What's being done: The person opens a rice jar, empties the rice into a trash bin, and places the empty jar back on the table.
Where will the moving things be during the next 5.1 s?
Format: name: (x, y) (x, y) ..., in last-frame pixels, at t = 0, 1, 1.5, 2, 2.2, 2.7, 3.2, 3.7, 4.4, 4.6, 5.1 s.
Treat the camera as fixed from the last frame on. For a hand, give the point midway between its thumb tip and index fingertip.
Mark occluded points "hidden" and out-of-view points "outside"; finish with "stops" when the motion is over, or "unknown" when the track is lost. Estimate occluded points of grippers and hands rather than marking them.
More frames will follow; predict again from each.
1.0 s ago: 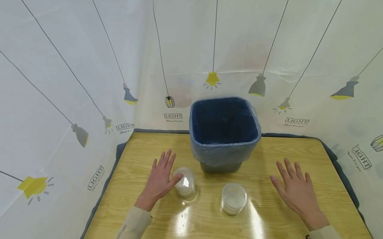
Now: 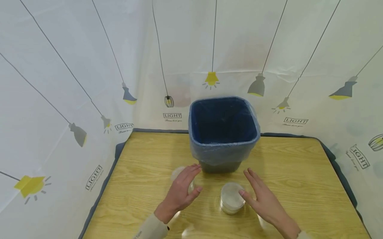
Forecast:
clear plastic rice jar: (232, 200) (231, 199) (231, 194) (230, 190) (230, 188) (231, 188) (229, 187) (229, 187) (230, 189) stops
clear round jar lid: (233, 194) (235, 192) (240, 185) (241, 183) (240, 183) (239, 183) (237, 182) (238, 181) (237, 183) stops
left hand: (200, 175) (208, 174) (215, 177) (225, 184) (226, 186) (228, 186) (226, 184) (225, 182) (229, 185) (229, 186) (231, 188)
right hand: (240, 177) (229, 187) (235, 177) (235, 175) (235, 175) (234, 175) (232, 175) (232, 169) (229, 173) (230, 174) (231, 176)

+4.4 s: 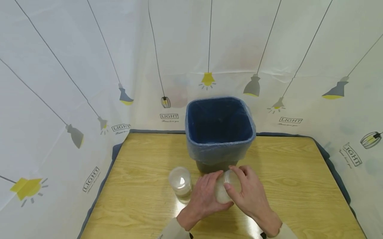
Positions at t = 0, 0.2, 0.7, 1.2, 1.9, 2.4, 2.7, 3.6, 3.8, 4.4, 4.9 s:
right hand: (226, 172) (226, 173) (227, 175) (227, 179) (227, 186) (230, 173) (229, 173) (228, 184) (228, 184) (229, 173) (228, 179)

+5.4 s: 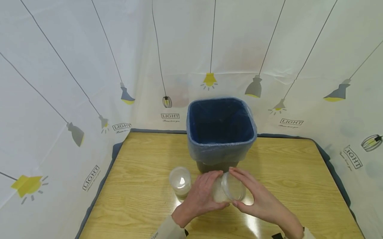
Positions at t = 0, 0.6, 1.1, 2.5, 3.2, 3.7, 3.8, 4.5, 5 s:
right hand: (229, 182) (231, 173) (229, 177) (228, 177) (230, 173) (228, 177) (228, 178) (232, 171) (231, 175)

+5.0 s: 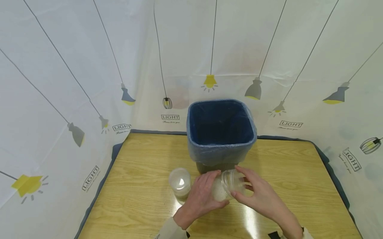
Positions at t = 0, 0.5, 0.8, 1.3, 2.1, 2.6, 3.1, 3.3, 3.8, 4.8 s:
clear plastic rice jar: (225, 186) (224, 186) (221, 186) (218, 184) (217, 183) (214, 177) (202, 168) (192, 160) (182, 137) (198, 126)
clear round jar lid: (238, 181) (246, 178) (253, 178) (248, 190) (248, 196) (250, 199) stops
left hand: (223, 184) (221, 184) (219, 183) (217, 182) (217, 180) (212, 176) (201, 166) (193, 158) (184, 136) (196, 126)
right hand: (231, 176) (243, 170) (246, 171) (243, 183) (240, 191) (258, 156) (253, 130) (249, 131) (249, 137) (254, 141)

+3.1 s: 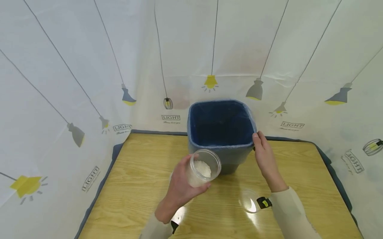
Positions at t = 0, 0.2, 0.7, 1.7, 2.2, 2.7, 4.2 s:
clear plastic rice jar: (203, 169) (193, 161) (183, 138) (198, 126) (201, 126) (206, 126) (211, 126)
left hand: (201, 167) (193, 159) (184, 137) (197, 127) (201, 126) (205, 124) (208, 119)
right hand: (255, 131) (250, 132) (250, 138) (255, 142) stops

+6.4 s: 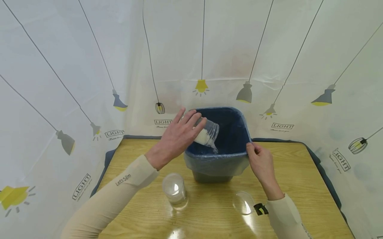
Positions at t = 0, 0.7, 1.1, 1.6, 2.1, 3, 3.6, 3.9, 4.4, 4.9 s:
clear plastic rice jar: (205, 131) (205, 131) (206, 132) (205, 132) (205, 130) (199, 133) (196, 129) (189, 128) (163, 134) (151, 151)
left hand: (199, 123) (199, 125) (201, 126) (206, 126) (204, 125) (195, 128) (193, 128) (186, 129) (167, 133) (156, 149)

